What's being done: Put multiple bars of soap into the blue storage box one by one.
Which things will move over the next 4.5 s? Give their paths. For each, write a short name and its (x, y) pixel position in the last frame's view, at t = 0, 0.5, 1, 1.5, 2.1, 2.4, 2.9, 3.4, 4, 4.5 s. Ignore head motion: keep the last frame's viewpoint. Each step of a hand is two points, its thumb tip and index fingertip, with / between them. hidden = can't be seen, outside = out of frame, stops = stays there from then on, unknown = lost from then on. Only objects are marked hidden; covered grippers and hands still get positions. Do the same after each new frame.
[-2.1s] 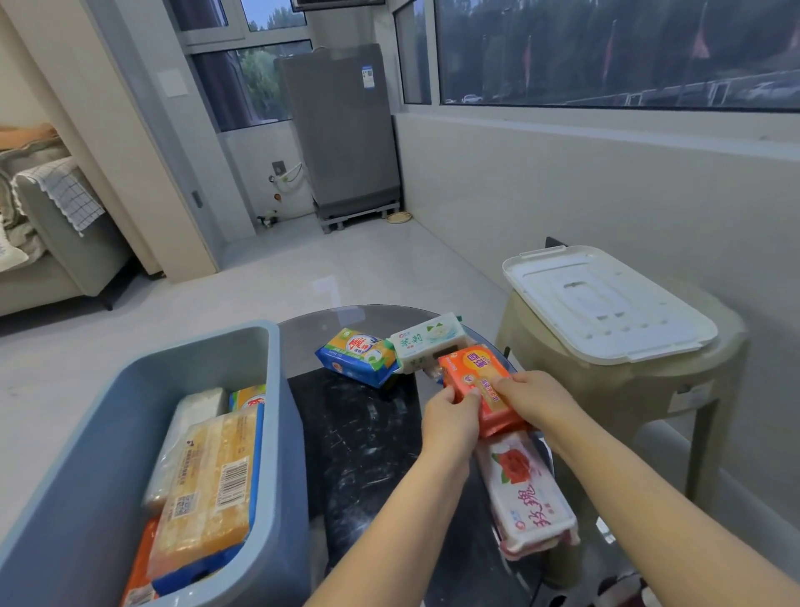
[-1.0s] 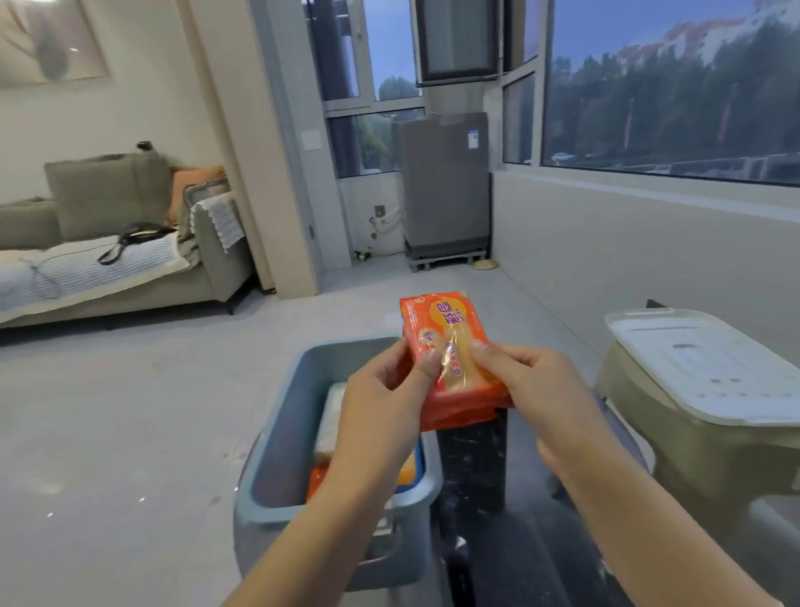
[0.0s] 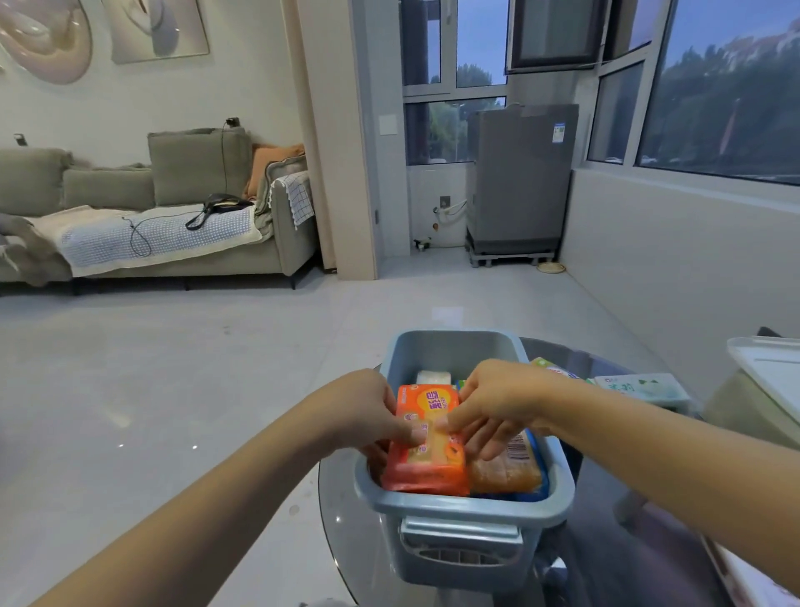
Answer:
orange wrapped soap bar: (426, 438) (422, 450) stops
pink rose-print soap bar: (757, 582) (757, 582) (757, 582) (757, 582) (757, 582) (757, 582) (741, 562) (737, 454) (757, 458) (745, 435)
pale green floral soap bar: (640, 390) (640, 390) (640, 390) (640, 390) (640, 390) (640, 390) (640, 390) (667, 389) (636, 413) (647, 397)
left hand: (426, 435)/(406, 438) (422, 442)/(405, 436) (437, 418)/(437, 402) (441, 418)/(440, 407) (612, 415)/(629, 402) (738, 491)/(743, 478) (722, 529)/(743, 523) (672, 371)/(673, 372) (681, 421)/(633, 386) (691, 365)/(674, 358)
right hand: (434, 428)/(448, 425) (430, 441)/(446, 447) (432, 421)/(434, 412) (436, 417)/(431, 411) (635, 410)/(614, 399) (746, 474)/(722, 462) (741, 535)/(739, 535) (762, 432)/(778, 413) (790, 430)/outside (775, 408)/(780, 388)

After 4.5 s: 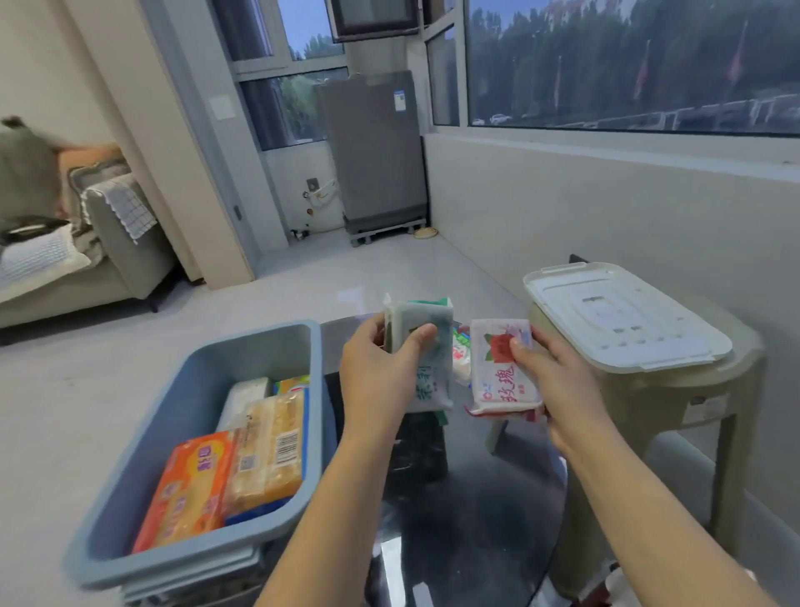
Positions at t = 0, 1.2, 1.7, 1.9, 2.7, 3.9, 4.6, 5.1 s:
pink rose-print soap bar: (504, 365) (297, 364) (245, 368) (218, 376) (205, 388) (206, 381) stops
pale green floral soap bar: (420, 355) (259, 388) (243, 404) (243, 404) (243, 404) (243, 404) (243, 404) hidden
yellow soap in blue-green wrapper: (384, 354) (384, 354) (384, 354) (384, 354) (384, 354) (401, 365) (406, 362) (370, 300)
white soap in clear green-blue wrapper: (461, 354) (461, 354) (461, 354) (461, 354) (461, 354) (456, 352) (480, 362) (459, 310)
left hand: (430, 321)/(417, 318) (242, 365)/(227, 352) (164, 348)/(172, 334) (187, 369)/(177, 355) (186, 370)/(175, 350) (398, 325)/(371, 343) (431, 350)/(388, 349) (388, 273)/(364, 287)
right hand: (507, 339)/(516, 318) (299, 332)/(315, 321) (243, 343)/(266, 340) (226, 352)/(246, 361) (229, 379)/(236, 401) (449, 351)/(471, 342) (470, 354)/(487, 361) (454, 297)/(453, 306)

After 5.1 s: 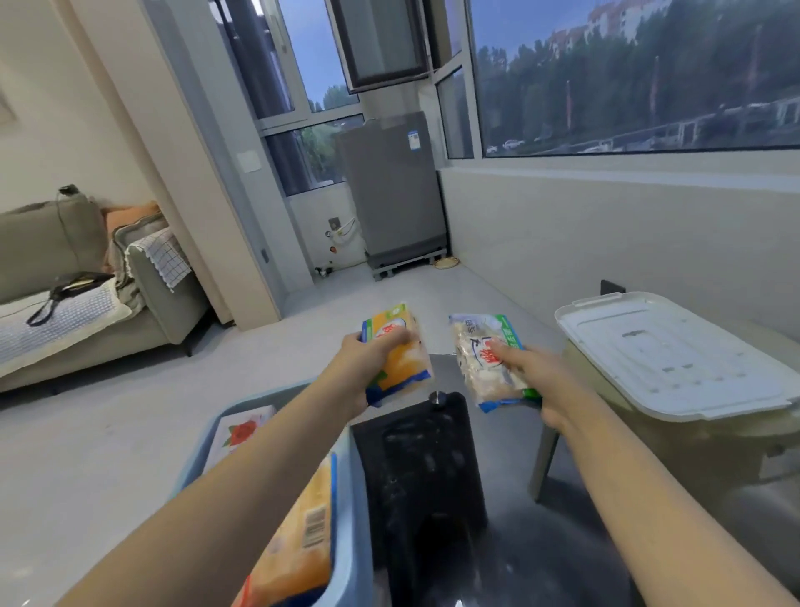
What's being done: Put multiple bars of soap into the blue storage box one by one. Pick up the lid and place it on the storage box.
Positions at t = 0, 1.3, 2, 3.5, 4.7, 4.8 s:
yellow soap in blue-green wrapper: (395, 353) (318, 429) (309, 438) hidden hidden hidden
white soap in clear green-blue wrapper: (490, 360) (364, 398) (346, 397) (302, 430) (412, 413) (412, 413)
blue storage box: (281, 501) (281, 501) (281, 501) (281, 501) (358, 515) (348, 517)
left hand: (413, 326)/(388, 338) (312, 414)/(303, 427) (294, 386)/(310, 397) (285, 413)/(291, 391) (281, 484)/(269, 445) (270, 516)/(231, 471)
right hand: (483, 346)/(483, 355) (350, 385)/(360, 391) (335, 382)/(342, 388) (319, 413)/(336, 389) (436, 373)/(458, 349) (437, 369)/(447, 353)

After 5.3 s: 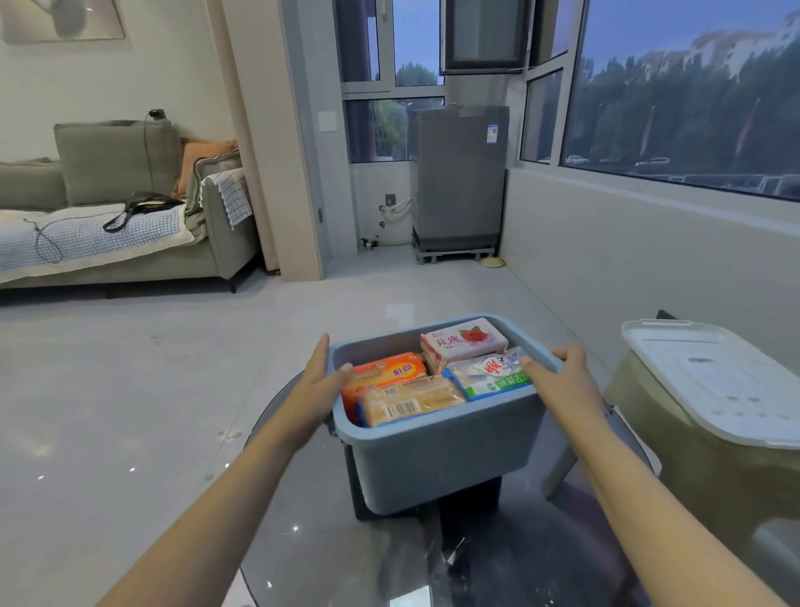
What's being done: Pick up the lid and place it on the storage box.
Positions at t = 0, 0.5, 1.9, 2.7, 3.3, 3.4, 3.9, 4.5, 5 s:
white lid with handle: (718, 378) (718, 378) (757, 380) (646, 269) (445, 316) (433, 322) (434, 339) (438, 357) (438, 360)
left hand: (351, 361)/(326, 331) (348, 366)/(350, 364) (676, 413)/(675, 400) (567, 257)/(543, 231) (336, 267)/(343, 253) (325, 277)/(332, 271) (337, 321)/(336, 351) (341, 345)/(336, 364) (345, 345)/(348, 362)
right hand: (524, 355)/(548, 356) (531, 361)/(554, 365) (715, 424)/(713, 429) (768, 282)/(756, 288) (574, 248)/(562, 261) (555, 259)/(538, 268) (526, 328)/(528, 343) (534, 350)/(551, 354) (523, 347)/(523, 361)

